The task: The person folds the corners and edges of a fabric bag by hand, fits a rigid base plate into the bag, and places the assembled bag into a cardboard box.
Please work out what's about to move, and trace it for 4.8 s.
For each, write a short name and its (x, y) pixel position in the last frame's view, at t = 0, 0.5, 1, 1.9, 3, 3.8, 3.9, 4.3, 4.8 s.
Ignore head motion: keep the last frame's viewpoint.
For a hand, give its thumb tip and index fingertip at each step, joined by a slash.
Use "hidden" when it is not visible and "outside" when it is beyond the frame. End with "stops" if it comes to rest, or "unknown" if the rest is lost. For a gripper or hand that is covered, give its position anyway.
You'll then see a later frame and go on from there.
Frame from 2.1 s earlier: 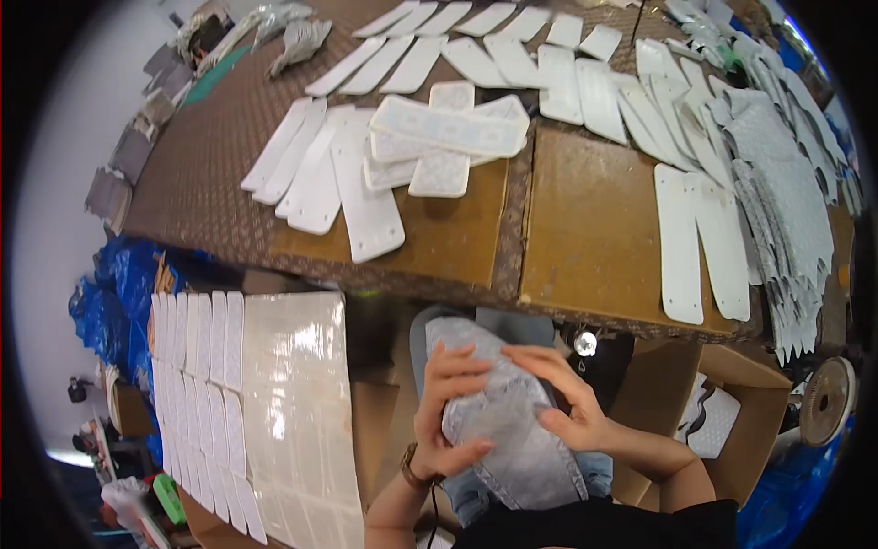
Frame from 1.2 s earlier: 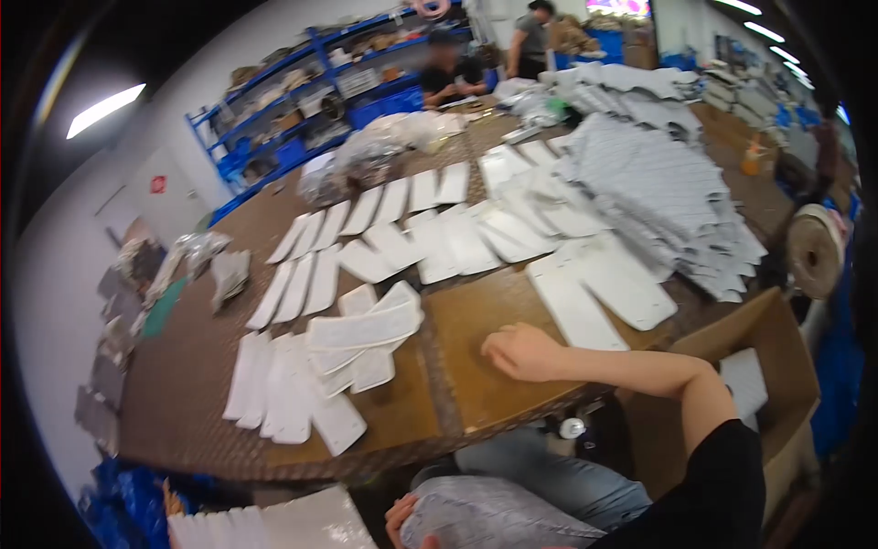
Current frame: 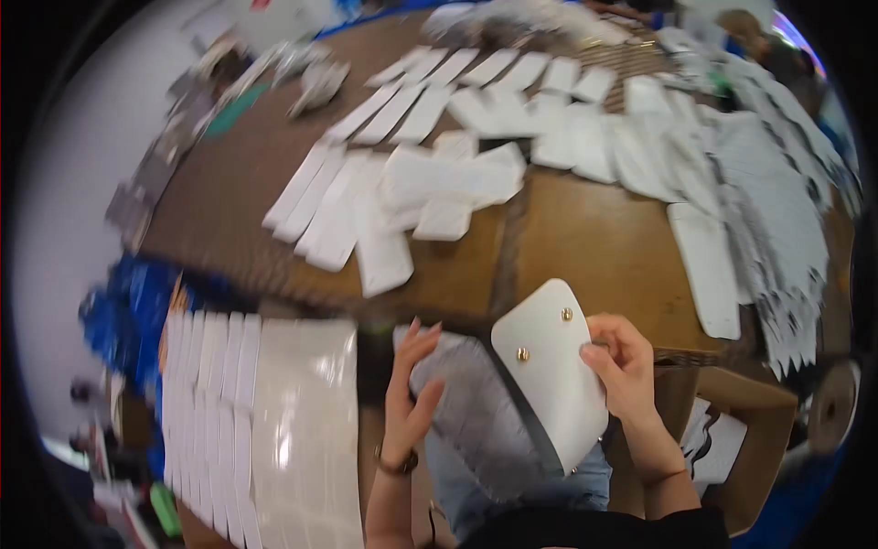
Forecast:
grey patterned fabric bag: (473, 414) (413, 376) (415, 374) (426, 378) (442, 370) (445, 372) (447, 370) (454, 403) (412, 404)
white base plate with gold studs: (553, 371) (482, 440) (474, 436) (471, 444) (465, 444) (463, 445) (463, 445) (440, 442) (425, 475)
left hand: (442, 381)/(435, 340) (412, 413)/(430, 361) (438, 412)/(437, 371) (441, 413)/(439, 389) (450, 412)/(440, 386) (455, 405)/(446, 386) (456, 409)/(445, 383) (406, 398)/(387, 367) (332, 496)/(308, 475)
right hand: (581, 349)/(578, 329) (502, 420)/(501, 400) (500, 422)/(496, 404) (495, 433)/(495, 421) (492, 438)/(483, 420) (489, 439)/(478, 417) (489, 438)/(478, 416) (515, 492)/(514, 473) (513, 449)/(521, 444)

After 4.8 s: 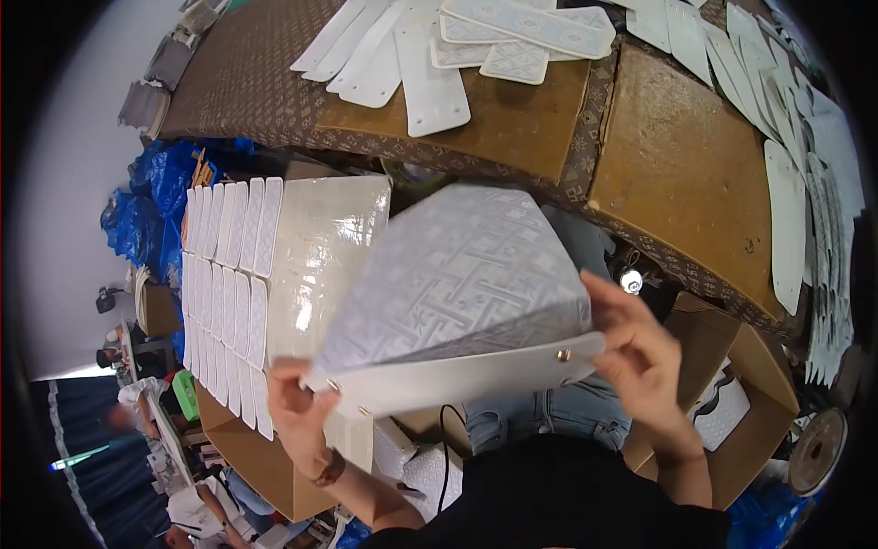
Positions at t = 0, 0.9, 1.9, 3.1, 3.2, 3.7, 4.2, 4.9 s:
grey patterned fabric bag: (460, 281) (533, 286) (486, 280) (449, 291) (447, 292) (406, 366) (389, 385) (443, 475)
white base plate with gold studs: (460, 376) (553, 413) (520, 398) (488, 404) (488, 404) (497, 417) (480, 432) (488, 467)
left hand: (341, 395)/(315, 365) (538, 398)/(525, 284) (497, 356)/(490, 302) (470, 357)/(458, 332) (476, 357)/(462, 334) (462, 362)/(449, 349) (460, 366)/(447, 351) (483, 409)/(474, 392)
right hand: (583, 369)/(592, 363) (593, 345)/(578, 343) (556, 347)/(544, 327) (521, 349)/(521, 336) (519, 349)/(518, 336) (532, 316)/(525, 304) (485, 310)/(472, 297) (261, 449)/(211, 448)

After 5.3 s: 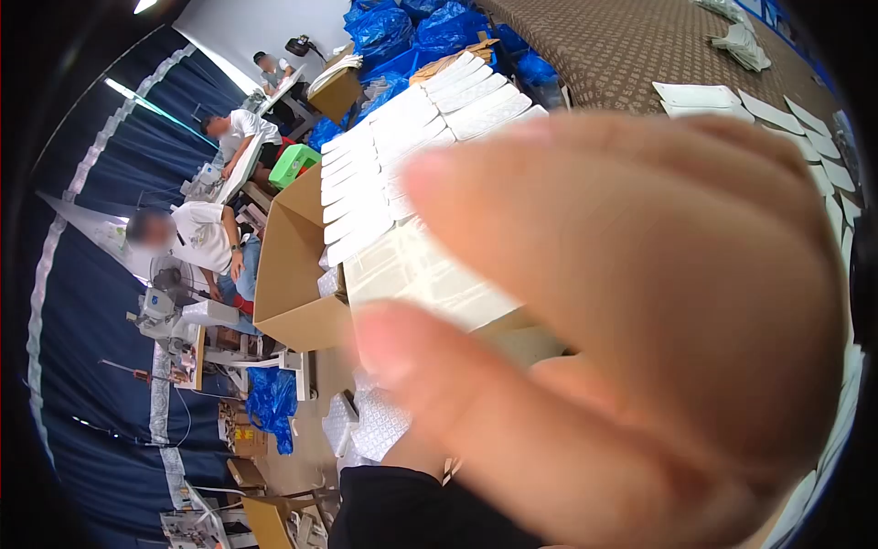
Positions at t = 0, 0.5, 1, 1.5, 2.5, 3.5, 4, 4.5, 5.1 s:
grey patterned fabric bag: (624, 406) (682, 346) (703, 360) (699, 357) (692, 354) (697, 312) (707, 312) (704, 313) (700, 326)
white base plate with gold studs: (620, 457) (641, 434) (659, 445) (656, 446) (656, 433) (672, 397) (665, 396) (662, 399) (665, 416)
left hand: (636, 444)/(650, 425) (657, 404)/(669, 384) (667, 415)/(679, 396) (671, 424)/(693, 381) (662, 391)/(682, 353) (662, 406)/(663, 348) (661, 405)/(660, 345) (654, 413)/(660, 376) (678, 394)/(677, 352)
right hand: (615, 337)/(572, 283) (692, 413)/(702, 389) (687, 425)/(697, 409) (683, 425)/(692, 416) (689, 397)/(701, 381) (727, 347)/(733, 332) (688, 431)/(686, 405) (676, 426)/(690, 401) (686, 422)/(708, 404)

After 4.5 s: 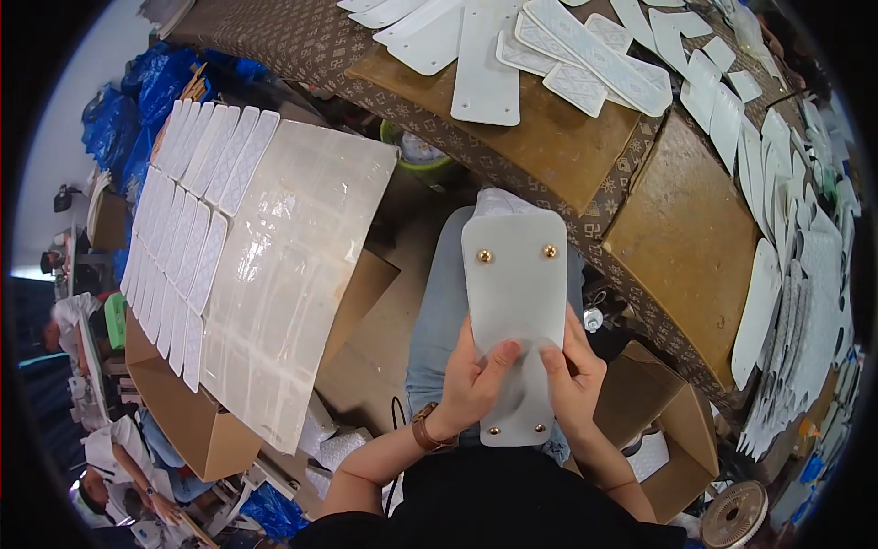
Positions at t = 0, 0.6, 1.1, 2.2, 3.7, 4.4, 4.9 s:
grey patterned fabric bag: (502, 203) (503, 224) (506, 234) hidden (531, 221) (485, 259) (399, 290)
white base plate with gold studs: (517, 327) (531, 347) (514, 360) (495, 301) (504, 322) (438, 330) hidden
left hand: (517, 351)/(498, 301) (526, 322)/(495, 270) (496, 326)/(498, 296) (488, 343)/(477, 308) (484, 283)/(481, 257) (414, 290)/(407, 261) (284, 314)/(296, 259)
right hand: (555, 343)/(554, 304) (564, 335)/(579, 294) (563, 324)/(566, 278) (515, 351)/(534, 306) (538, 320)/(551, 272) (469, 362)/(473, 310) (534, 348)/(552, 305)

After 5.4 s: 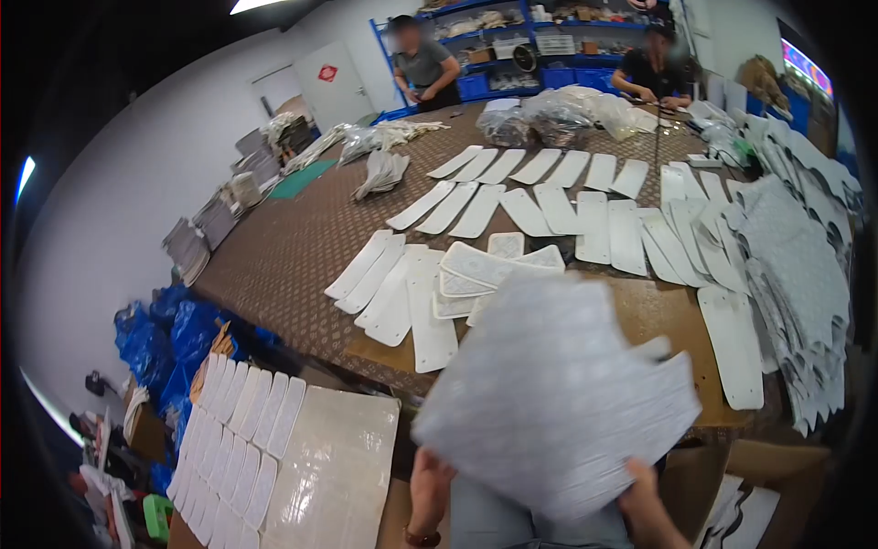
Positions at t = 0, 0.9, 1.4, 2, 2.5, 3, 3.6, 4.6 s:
left hand: (424, 461)/(440, 442) (502, 448)/(502, 443) (501, 447)/(502, 441) (513, 446)/(512, 442) (515, 438)/(512, 439) (515, 437)/(511, 436) (513, 448)/(511, 446) (515, 447)/(513, 438)

